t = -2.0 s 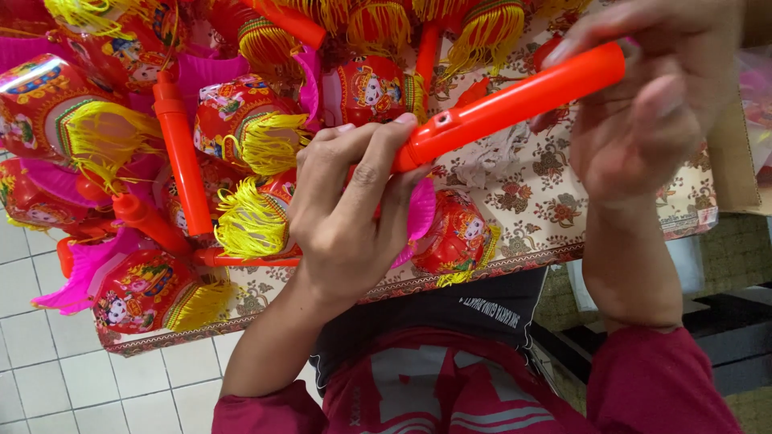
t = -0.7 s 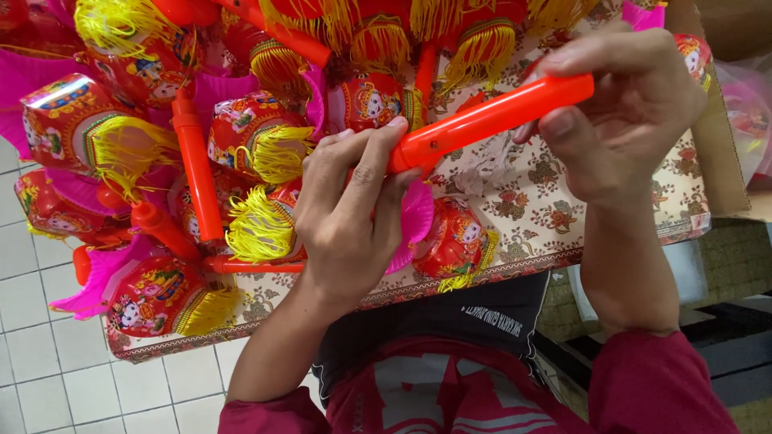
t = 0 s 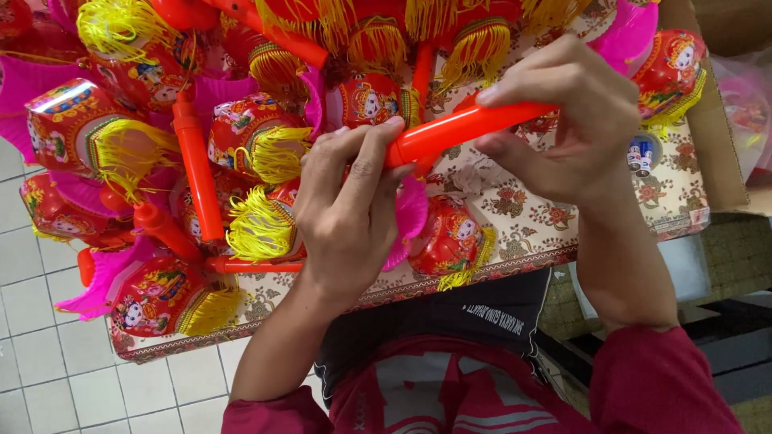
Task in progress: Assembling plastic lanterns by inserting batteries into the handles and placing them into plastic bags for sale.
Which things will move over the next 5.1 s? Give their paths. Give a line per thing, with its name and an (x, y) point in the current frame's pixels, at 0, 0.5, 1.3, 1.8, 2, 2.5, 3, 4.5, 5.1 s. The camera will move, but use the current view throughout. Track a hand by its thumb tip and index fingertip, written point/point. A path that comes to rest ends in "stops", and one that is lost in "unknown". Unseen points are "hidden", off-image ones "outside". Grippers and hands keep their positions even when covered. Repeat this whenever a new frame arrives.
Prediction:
red lantern with pink roof: (442, 239) (442, 239) (453, 239) (459, 257) (438, 262) (395, 223) (409, 216) (415, 209) (439, 235)
red lantern handle: (470, 124) (476, 142) (503, 173) (530, 181) (531, 169) (452, 173) hidden hidden hidden
white wiping cloth: (470, 171) (470, 171) (470, 171) (470, 171) (470, 171) (470, 171) (477, 180) (468, 270) (485, 310)
left hand: (404, 157)/(391, 123) (412, 165)/(409, 131) (449, 270)/(387, 242) (453, 297)/(383, 241) (407, 300)/(399, 223) (345, 253)/(388, 195) (396, 249)/(379, 188) (443, 272)/(374, 173) (423, 297)/(440, 197)
right hand: (488, 141)/(494, 91) (497, 138)/(496, 129) (540, 196)/(521, 183) (564, 221)/(541, 189) (554, 232)/(547, 192) (454, 242)/(450, 242) (481, 179)/(475, 166) (438, 321)/(451, 227) (478, 329)/(462, 259)

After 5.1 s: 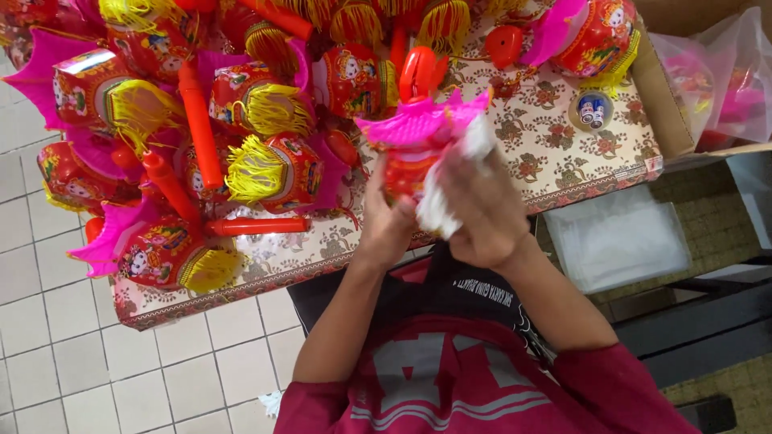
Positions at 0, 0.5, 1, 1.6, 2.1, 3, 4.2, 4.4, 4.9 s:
red lantern with pink roof: (416, 159) (398, 155) (428, 168) (417, 182) (437, 185) (421, 185) (419, 175) (426, 185) (404, 162)
white wiping cloth: (449, 181) (463, 163) (479, 163) (477, 141) (504, 151) (485, 154) (485, 161) (479, 154) (469, 120)
left hand: (404, 208)/(418, 139) (353, 157)/(414, 131) (386, 176)/(429, 151) (357, 171)/(403, 144) (375, 174)/(424, 148) (381, 196)/(417, 156) (425, 216)/(423, 158) (435, 231)/(430, 166) (403, 212)/(386, 148)
right hand: (453, 235)/(437, 178) (435, 268)/(466, 203) (460, 234)/(470, 133) (452, 241)/(454, 138) (471, 241)/(485, 145) (447, 253)/(472, 140) (469, 249)/(475, 139) (495, 219)/(456, 160) (477, 125)/(481, 113)

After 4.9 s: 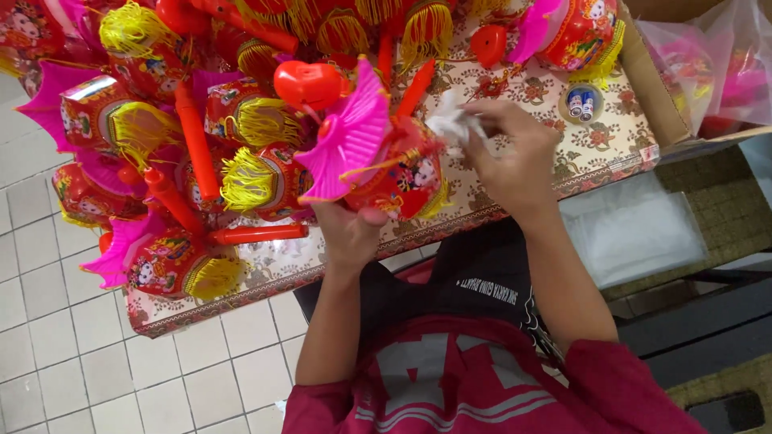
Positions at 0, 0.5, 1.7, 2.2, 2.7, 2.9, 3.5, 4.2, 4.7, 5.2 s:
red lantern with pink roof: (386, 166) (413, 158) outside outside outside outside outside outside outside outside
red lantern handle: hidden hidden (744, 72) outside outside outside outside outside outside outside
white wiping cloth: (452, 121) (470, 122) (470, 122) (470, 122) (470, 122) (470, 122) hidden hidden hidden hidden
clear plastic bag: (633, 229) (633, 229) (633, 229) (633, 229) (673, 223) (675, 202) (576, 230) (656, 196) (697, 187) (682, 187)
left hand: (385, 215)/(369, 153) (406, 201)/(390, 149) (770, 174)/outside outside outside/(771, 98) outside outside outside outside outside
right hand: (458, 126)/(461, 113) (469, 170)/(444, 113) outside (625, 237)/(622, 241) (698, 223)/(697, 222) outside outside (767, 265)/outside (737, 246)/outside (750, 204)/outside

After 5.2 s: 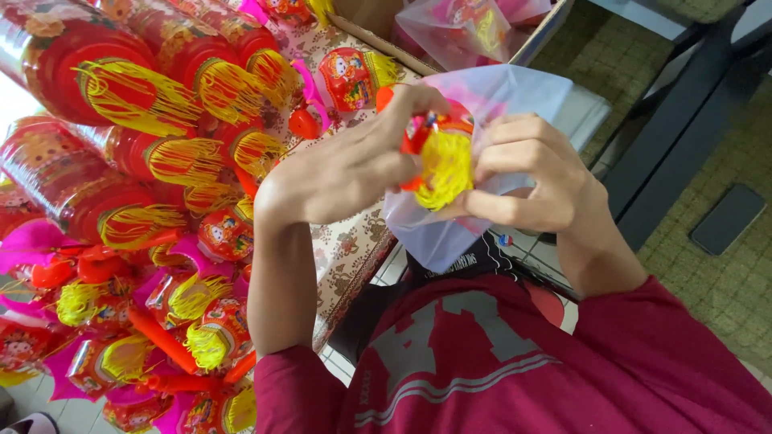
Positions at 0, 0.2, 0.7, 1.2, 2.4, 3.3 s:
red lantern with pink roof: (440, 142) (444, 133) (511, 110) (502, 134) (437, 180) (384, 190)
red lantern handle: (388, 104) (404, 123) (429, 93) (424, 132) hidden (439, 201)
clear plastic bag: (489, 133) (483, 115) (520, 105) (506, 109) (407, 128) (391, 131)
left hand: (429, 156)/(444, 121) (471, 169)/(436, 115) (469, 177)/(481, 156) (434, 200)/(422, 202) (292, 173)/(307, 181) (271, 157)/(291, 137)
right hand: (443, 200)/(462, 191) (434, 203)/(454, 198) (526, 177)/(577, 177) (695, 125)/(739, 77) (587, 70)/(583, 97) (468, 108)/(485, 60)

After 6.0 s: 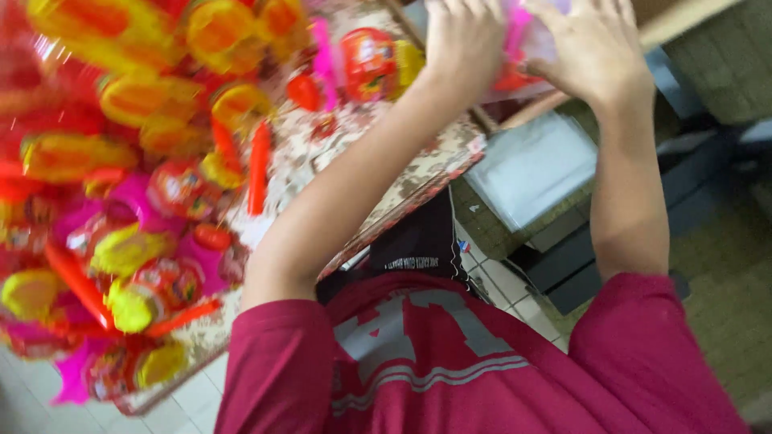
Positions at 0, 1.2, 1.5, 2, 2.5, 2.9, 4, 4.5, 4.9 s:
red lantern with pink roof: (521, 42) (427, 48) (394, 50) stops
red lantern handle: (516, 82) (542, 65) (549, 61) stops
clear plastic bag: (531, 42) (444, 54) (412, 59) stops
red lantern with pink roof: (364, 65) (368, 78) (334, 75) (312, 74) (294, 86) stops
red lantern handle: (258, 166) (272, 158) (265, 154) (282, 174) (274, 203) (283, 207) stops
red handle cap: hidden (218, 174) (188, 155) (211, 173) (199, 192) (209, 194) (211, 198) (205, 198) (199, 202)
left hand: (490, 36)/(487, 26) (248, 185)/(230, 186) (226, 190)/(202, 170) (239, 193)/(223, 180) (220, 208)/(210, 193) (262, 232)/(217, 204) (252, 232)/(234, 204) (271, 234)/(240, 200) (233, 218)/(237, 207)

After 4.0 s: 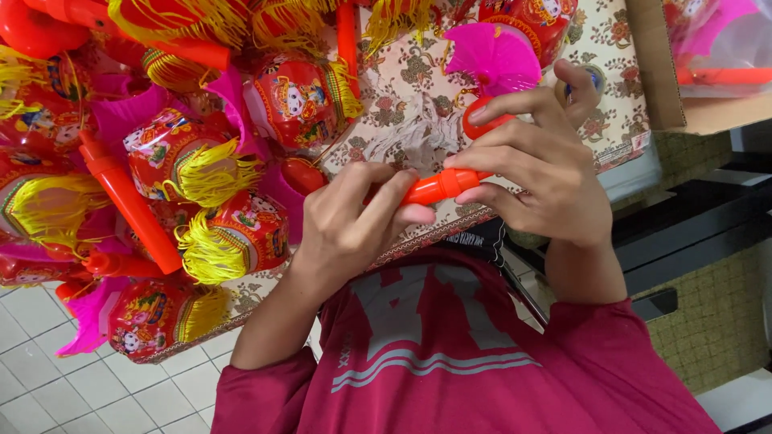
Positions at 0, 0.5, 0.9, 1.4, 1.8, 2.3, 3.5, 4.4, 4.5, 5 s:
red lantern handle: (425, 190) (428, 188) (426, 184) (404, 180) (406, 219) (410, 219) (431, 205) (430, 201) (433, 200) (411, 194)
red handle cap: (464, 180) (455, 177) (445, 180) (462, 124) (406, 133) (408, 149) stops
blue and white battery: (573, 94) (573, 94) (573, 94) (573, 94) (573, 94) (573, 94) (445, 205) hidden hidden hidden
blue and white battery: hidden hidden hidden hidden (588, 101) (588, 101) (588, 101) (638, 98) (569, 187) (410, 228)
left hand: (436, 219)/(410, 173) (445, 222)/(418, 169) (417, 195)/(410, 178) (387, 191)/(402, 174) (398, 224)/(405, 192) (408, 218)/(416, 193) (430, 217)/(437, 184) (433, 214)/(439, 182) (435, 212)/(441, 182) (419, 217)/(414, 175)
right hand: (459, 196)/(451, 158) (458, 184)/(444, 156) (452, 176)/(438, 165) (455, 118)/(458, 123) (413, 122)/(410, 128) (539, 111)/(580, 78) (441, 217)/(437, 224) (646, 101)/(664, 85) (592, 193)/(598, 182) (437, 207)/(435, 202)

